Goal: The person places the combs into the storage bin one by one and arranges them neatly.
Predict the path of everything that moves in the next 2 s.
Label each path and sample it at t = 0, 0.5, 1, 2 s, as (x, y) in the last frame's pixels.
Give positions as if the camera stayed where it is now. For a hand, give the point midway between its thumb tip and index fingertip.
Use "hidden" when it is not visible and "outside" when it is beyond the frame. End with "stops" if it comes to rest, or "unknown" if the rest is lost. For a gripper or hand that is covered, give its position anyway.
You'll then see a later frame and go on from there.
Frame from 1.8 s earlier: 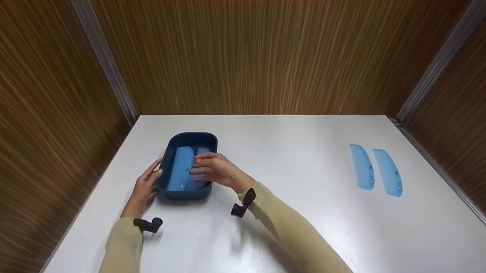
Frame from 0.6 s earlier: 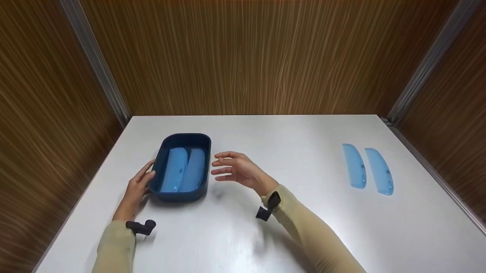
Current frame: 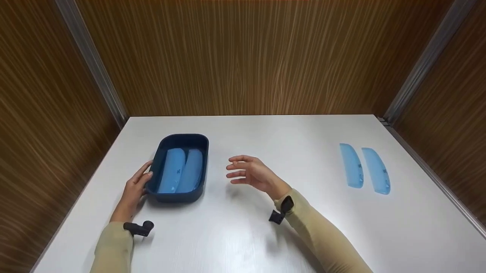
right hand: (235, 161) (248, 162) (262, 160) (289, 157)

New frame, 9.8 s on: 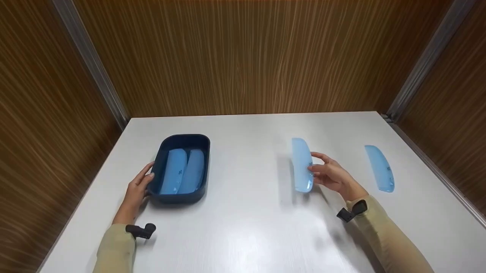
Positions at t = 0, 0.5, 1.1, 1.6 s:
light blue comb: (302, 165) (293, 165) (280, 166) (264, 167)
right hand: (313, 159) (303, 160) (290, 160) (275, 160)

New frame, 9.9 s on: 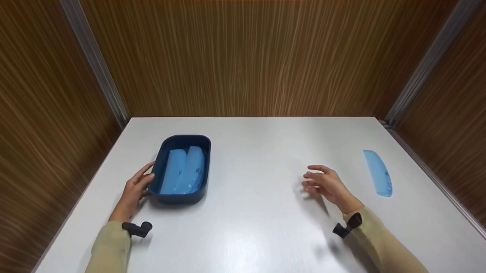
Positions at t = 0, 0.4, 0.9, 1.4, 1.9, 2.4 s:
right hand: (311, 168) (336, 168) (358, 168) (380, 165) (392, 164) (390, 167)

